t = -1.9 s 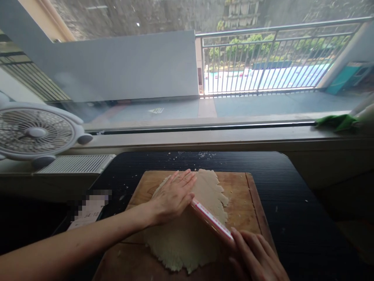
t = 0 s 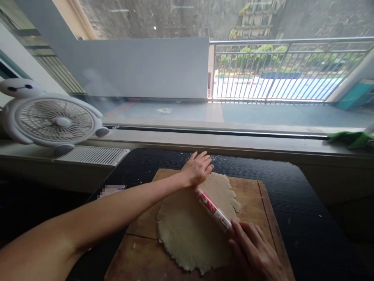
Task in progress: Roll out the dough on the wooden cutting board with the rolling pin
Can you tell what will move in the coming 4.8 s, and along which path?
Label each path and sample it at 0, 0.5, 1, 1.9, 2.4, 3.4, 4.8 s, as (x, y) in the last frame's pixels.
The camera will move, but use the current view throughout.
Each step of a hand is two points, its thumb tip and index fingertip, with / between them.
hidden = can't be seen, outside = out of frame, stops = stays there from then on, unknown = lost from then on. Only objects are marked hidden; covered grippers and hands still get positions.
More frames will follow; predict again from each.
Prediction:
pink rolling pin with red and white label: (215, 212) (216, 209) (204, 224) (214, 222) (208, 224) (217, 228) (195, 240)
left hand: (211, 168)/(212, 162) (209, 177)/(208, 166) (191, 194)/(195, 177) (212, 187)/(215, 172) (205, 191)/(210, 178) (209, 190)/(213, 176) (161, 248)/(167, 218)
right hand: (236, 242)/(231, 222) (232, 231)/(229, 211) (229, 252)/(217, 232) (230, 253)/(226, 232) (224, 261)/(221, 234) unknown

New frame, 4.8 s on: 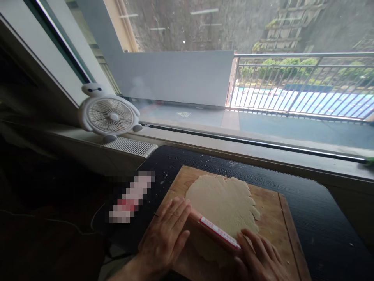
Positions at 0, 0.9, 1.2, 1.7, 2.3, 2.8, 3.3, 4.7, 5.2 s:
pink rolling pin with red and white label: (216, 232) (195, 195) (206, 215) (199, 207) (192, 198) (211, 198) (229, 205) (238, 183) (260, 191)
left hand: (186, 232)/(193, 207) (182, 211)/(184, 201) (190, 234)/(194, 214) (182, 229)/(186, 210) (176, 218)/(179, 204) (193, 196)/(196, 193) (220, 190)/(221, 176) (235, 161)/(235, 158) (220, 180)/(215, 172)

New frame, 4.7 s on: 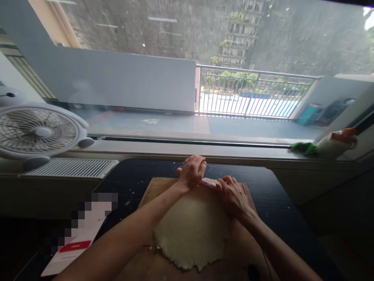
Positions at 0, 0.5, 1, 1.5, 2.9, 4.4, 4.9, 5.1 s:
pink rolling pin with red and white label: (209, 183) (228, 186) (228, 185) (227, 185) (204, 204) (198, 217) (206, 206) (201, 219)
flat sheet of pale dough: (191, 225) (191, 225) (192, 222) (192, 222) (192, 236) stops
left hand: (204, 164)/(204, 161) (193, 184)/(188, 178) (197, 180)/(188, 179) (198, 194)/(191, 194) (197, 181)/(195, 173) (192, 200)/(194, 186) (205, 185)/(203, 175) (193, 207)/(196, 191)
right hand: (220, 183)/(220, 183) (244, 191)/(241, 190) (244, 192)/(243, 194) (244, 191)/(243, 195) (218, 205)/(221, 211) (224, 237)/(211, 219) (225, 227)/(213, 209) (224, 237)/(210, 221)

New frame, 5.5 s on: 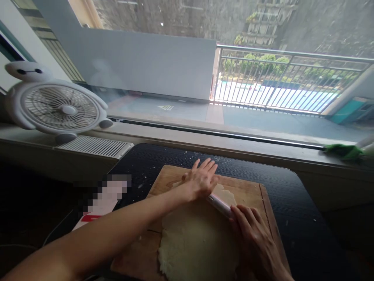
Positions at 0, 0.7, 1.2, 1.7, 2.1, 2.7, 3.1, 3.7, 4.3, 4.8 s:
pink rolling pin with red and white label: (220, 205) (198, 212) (187, 202) (181, 201) (189, 211) (189, 211) (183, 210) (176, 203) (176, 199) (177, 199)
left hand: (218, 179)/(217, 167) (180, 223)/(186, 209) (167, 217)/(173, 203) (168, 218)/(172, 203) (172, 233)/(175, 214) (171, 237)/(174, 214) (165, 236)/(167, 213) (156, 233)/(158, 212) (153, 227)/(156, 210) (151, 224)/(154, 209)
right hand: (235, 223)/(230, 210) (206, 190)/(202, 181) (186, 174)/(186, 164) (183, 169)/(184, 162) (198, 195)/(197, 181) (201, 195)/(198, 181) (190, 184)/(189, 173) (181, 174)/(182, 166) (179, 172)/(181, 160) (184, 171)/(186, 162)

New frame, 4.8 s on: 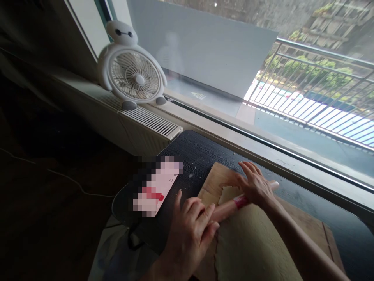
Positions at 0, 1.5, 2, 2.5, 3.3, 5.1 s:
pink rolling pin with red and white label: (237, 204) (266, 209) (285, 268) (268, 233) (267, 243) (273, 255)
right hand: (240, 175)/(240, 165) (296, 213)/(289, 206) outside (293, 239)/(287, 228) (291, 247)/(286, 236) (297, 259)/(287, 249)

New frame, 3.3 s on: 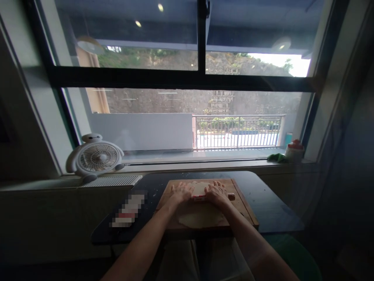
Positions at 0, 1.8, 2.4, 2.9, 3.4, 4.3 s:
pink rolling pin with red and white label: (205, 198) (204, 198) (205, 197) (206, 209) (205, 200) (208, 205)
right hand: (207, 187)/(210, 188) (209, 188)/(211, 192) (210, 187)/(211, 192) (213, 207)/(212, 199) (209, 192)/(210, 195) (204, 201)/(206, 197)

